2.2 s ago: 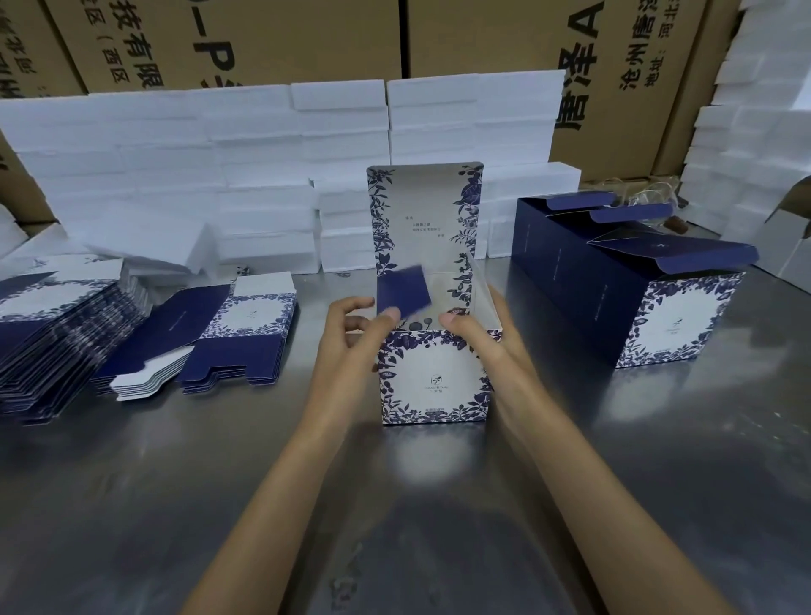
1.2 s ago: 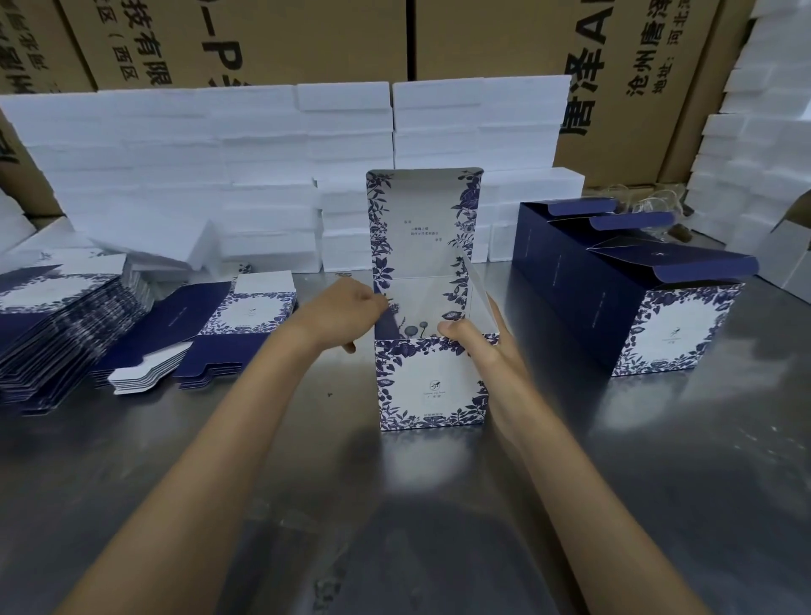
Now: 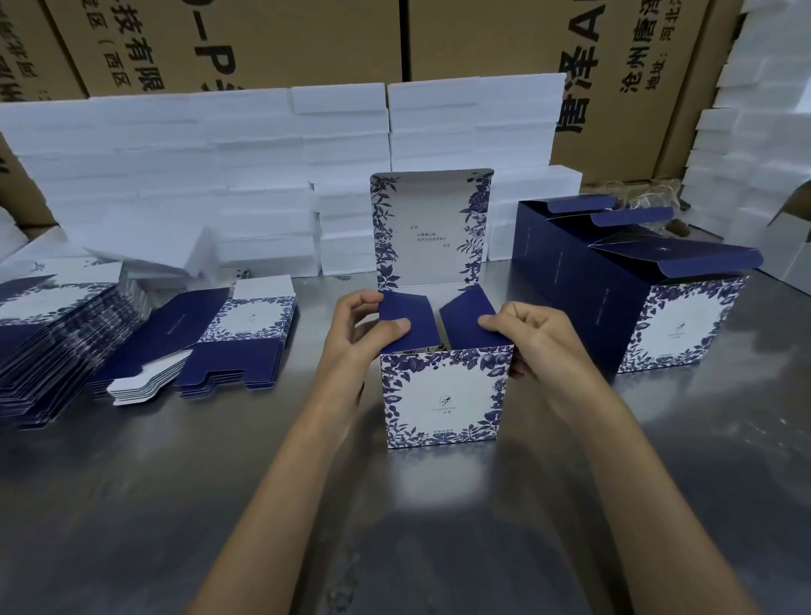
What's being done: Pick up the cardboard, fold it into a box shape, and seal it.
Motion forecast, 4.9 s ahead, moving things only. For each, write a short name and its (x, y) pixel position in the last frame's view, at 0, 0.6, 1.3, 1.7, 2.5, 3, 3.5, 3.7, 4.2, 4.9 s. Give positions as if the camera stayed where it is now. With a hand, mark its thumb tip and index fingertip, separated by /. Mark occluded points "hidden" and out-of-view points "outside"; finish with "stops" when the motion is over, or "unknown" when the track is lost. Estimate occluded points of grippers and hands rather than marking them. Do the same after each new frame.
navy and white floral cardboard box: (441, 363) (456, 377) (459, 385) (456, 379) (451, 381) (454, 382) (453, 389) (450, 388) (450, 385) (478, 367)
left hand: (404, 325)/(387, 298) (419, 339)/(400, 309) (380, 315)/(390, 294) (390, 312)/(391, 297) (419, 285)/(414, 295) (405, 294)/(410, 306) (417, 289)/(410, 297) (433, 322)/(421, 331) (441, 359)/(443, 349) (435, 350)/(443, 324)
right hand: (477, 314)/(513, 339) (488, 299)/(492, 324) (493, 313)/(485, 289) (486, 317)/(479, 298) (439, 287)/(431, 300) (463, 289)/(458, 294) (447, 287)/(466, 305) (462, 325)/(469, 342) (461, 361)/(455, 349) (514, 345)/(500, 325)

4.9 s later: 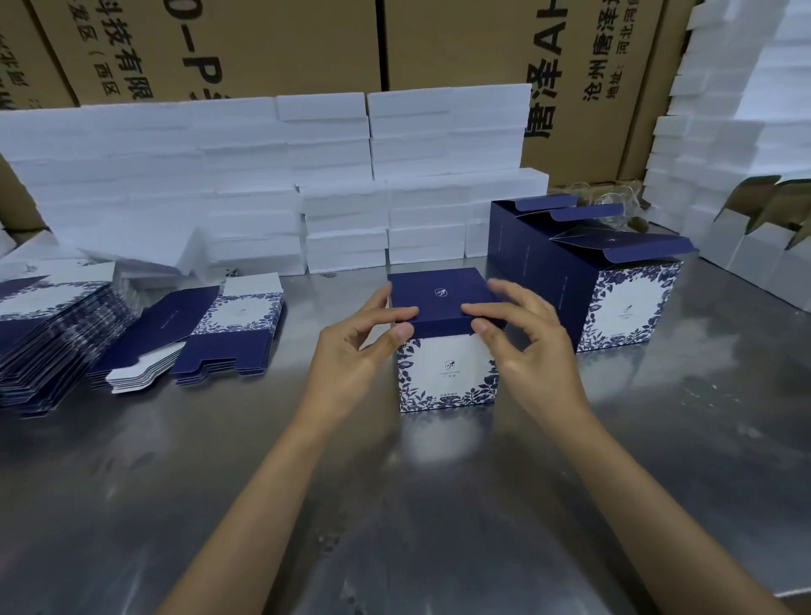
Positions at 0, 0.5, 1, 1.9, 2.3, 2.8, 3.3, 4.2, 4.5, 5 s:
navy and white floral cardboard box: (445, 341) (473, 317) (473, 255) (470, 238) stops
navy and white floral cardboard box: (201, 325) (201, 325) (201, 325) (201, 325) (201, 325) (202, 325) (219, 320) (375, 310) (379, 305) (420, 314)
left hand: (409, 329)/(415, 305) (446, 361)/(426, 321) (449, 300)/(441, 289) (428, 309)/(430, 296) (304, 324)/(324, 309) (207, 347)/(185, 341) (194, 325)/(193, 317) (326, 359)/(295, 308) (327, 360)/(321, 285) (393, 375)/(408, 321)
right hand: (478, 323)/(464, 306) (494, 352)/(506, 315) (467, 305)/(476, 289) (460, 303)/(462, 296) (355, 335)/(347, 337) (225, 335)/(271, 330) (285, 312)/(288, 301) (429, 339)/(423, 306) (433, 307)/(423, 316) (453, 319)/(442, 318)

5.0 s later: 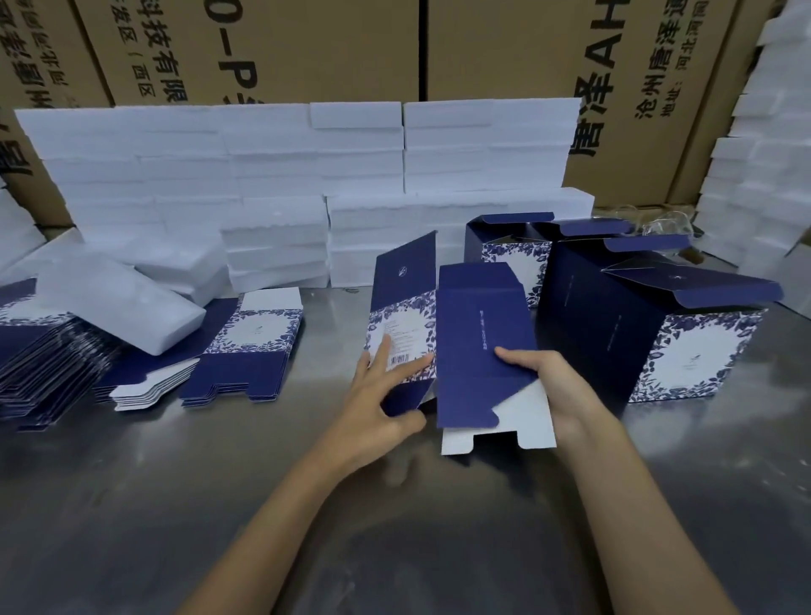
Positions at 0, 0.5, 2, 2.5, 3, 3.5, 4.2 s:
navy and white floral cardboard box: (450, 345) (430, 367) (435, 380) (437, 349) (424, 339) (415, 339) (410, 344)
left hand: (417, 416)/(439, 356) (375, 360)/(362, 343) (356, 340)/(371, 352) (349, 341)/(368, 357) (406, 373)/(393, 302) (400, 344)/(393, 317) (394, 358)/(390, 321)
right hand: (489, 355)/(475, 352) (485, 352)/(470, 353) (495, 341)/(479, 349) (500, 343)/(484, 356) (484, 330)/(463, 318) (423, 376)/(446, 321) (427, 374)/(458, 369)

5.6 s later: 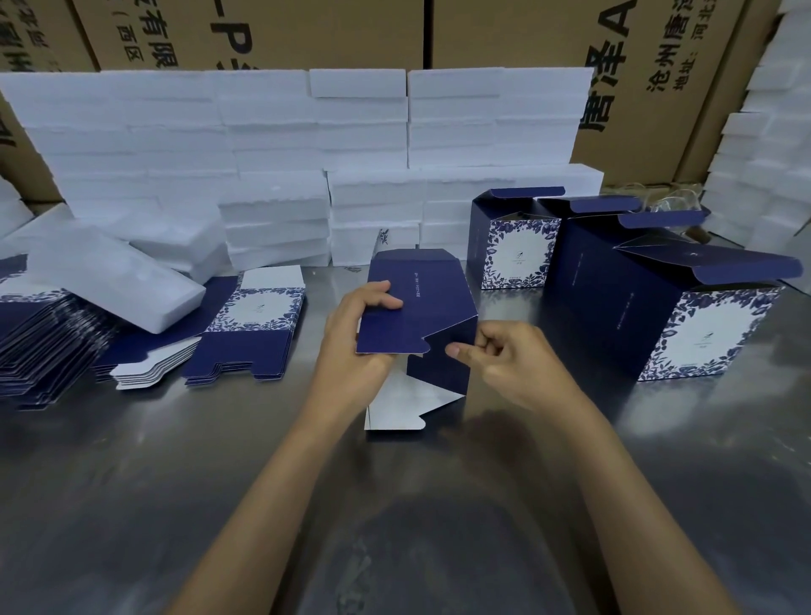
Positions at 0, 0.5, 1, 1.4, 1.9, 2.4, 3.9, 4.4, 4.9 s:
navy and white floral cardboard box: (419, 330) (422, 331) (425, 329) (426, 332) (428, 332) (423, 307) (422, 333) stops
left hand: (404, 344)/(401, 306) (409, 346)/(406, 302) (428, 355)/(413, 291) (411, 326)/(415, 310) (401, 324)/(406, 304) (373, 329)/(360, 294) (414, 330)/(414, 311) (399, 327)/(398, 310) (393, 330)/(403, 322)
right hand: (447, 346)/(490, 364) (471, 314)/(497, 315) (435, 333)/(438, 299) (426, 326)/(428, 312) (444, 323)/(437, 307) (472, 304)/(465, 291) (429, 336)/(428, 313) (440, 335)/(434, 311) (448, 333)/(438, 304)

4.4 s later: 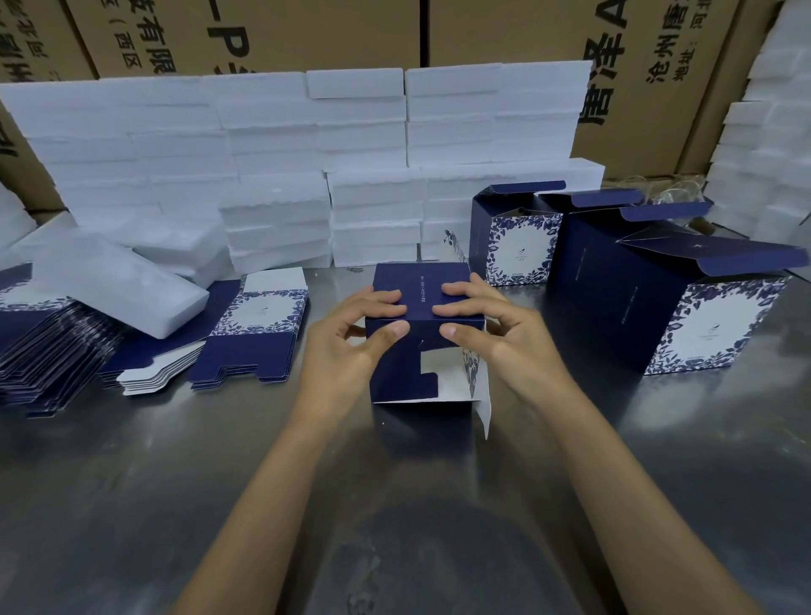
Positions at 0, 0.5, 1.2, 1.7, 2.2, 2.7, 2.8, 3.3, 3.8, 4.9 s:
navy and white floral cardboard box: (426, 331) (426, 329) (422, 323) (439, 322) (437, 310) (434, 321) (437, 323) (448, 332) (445, 336) (438, 336)
left hand: (402, 326)/(401, 310) (396, 329)/(406, 322) (427, 363)/(417, 319) (426, 385)/(393, 305) (398, 323)/(397, 296) (359, 297)/(374, 299) (367, 294)/(377, 302) (395, 287)/(410, 322) (418, 301)/(384, 326) (384, 267)/(368, 294)
right hand: (444, 334)/(437, 310) (451, 331)/(440, 303) (432, 389)/(434, 314) (441, 336)/(462, 305) (448, 308)/(454, 295) (491, 287)/(482, 280) (497, 282)/(486, 265) (459, 300)/(477, 258) (459, 323)/(469, 269) (464, 324)/(455, 286)

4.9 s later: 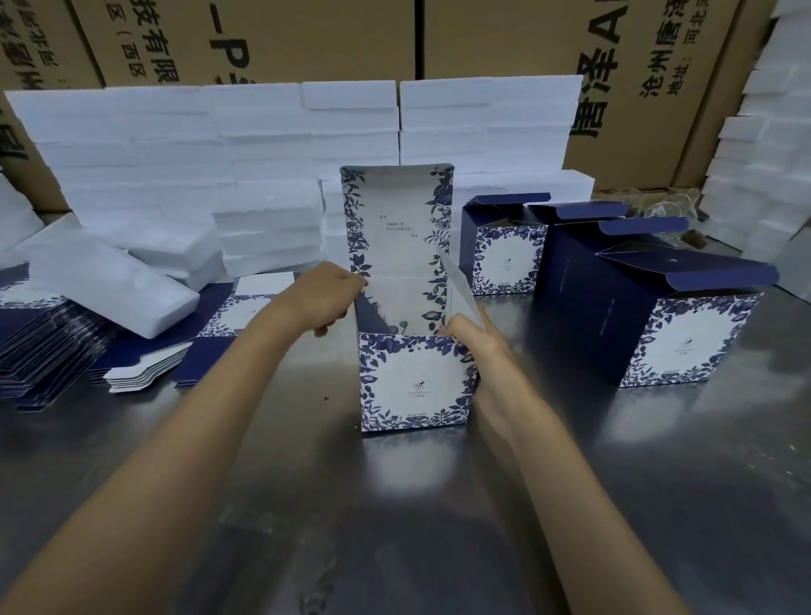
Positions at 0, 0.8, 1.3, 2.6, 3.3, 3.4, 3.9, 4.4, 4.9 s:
navy and white floral cardboard box: (412, 344) (410, 359) (412, 367) (418, 377) (419, 379) (419, 379) (409, 386) (411, 387) (435, 366)
left hand: (364, 275)/(346, 300) (373, 308)/(369, 284) (375, 317)/(371, 293) (403, 285)/(411, 291) (373, 293)/(394, 296) (369, 287)/(388, 283) (403, 368)/(399, 340) (384, 379)/(391, 353) (400, 347)/(413, 324)
right hand: (434, 332)/(431, 295) (449, 328)/(493, 344) (442, 295)/(485, 317) (414, 282)/(413, 300) (428, 286)/(427, 304) (429, 274)/(432, 280) (410, 346)/(402, 335) (427, 379)/(423, 353) (483, 351)/(456, 330)

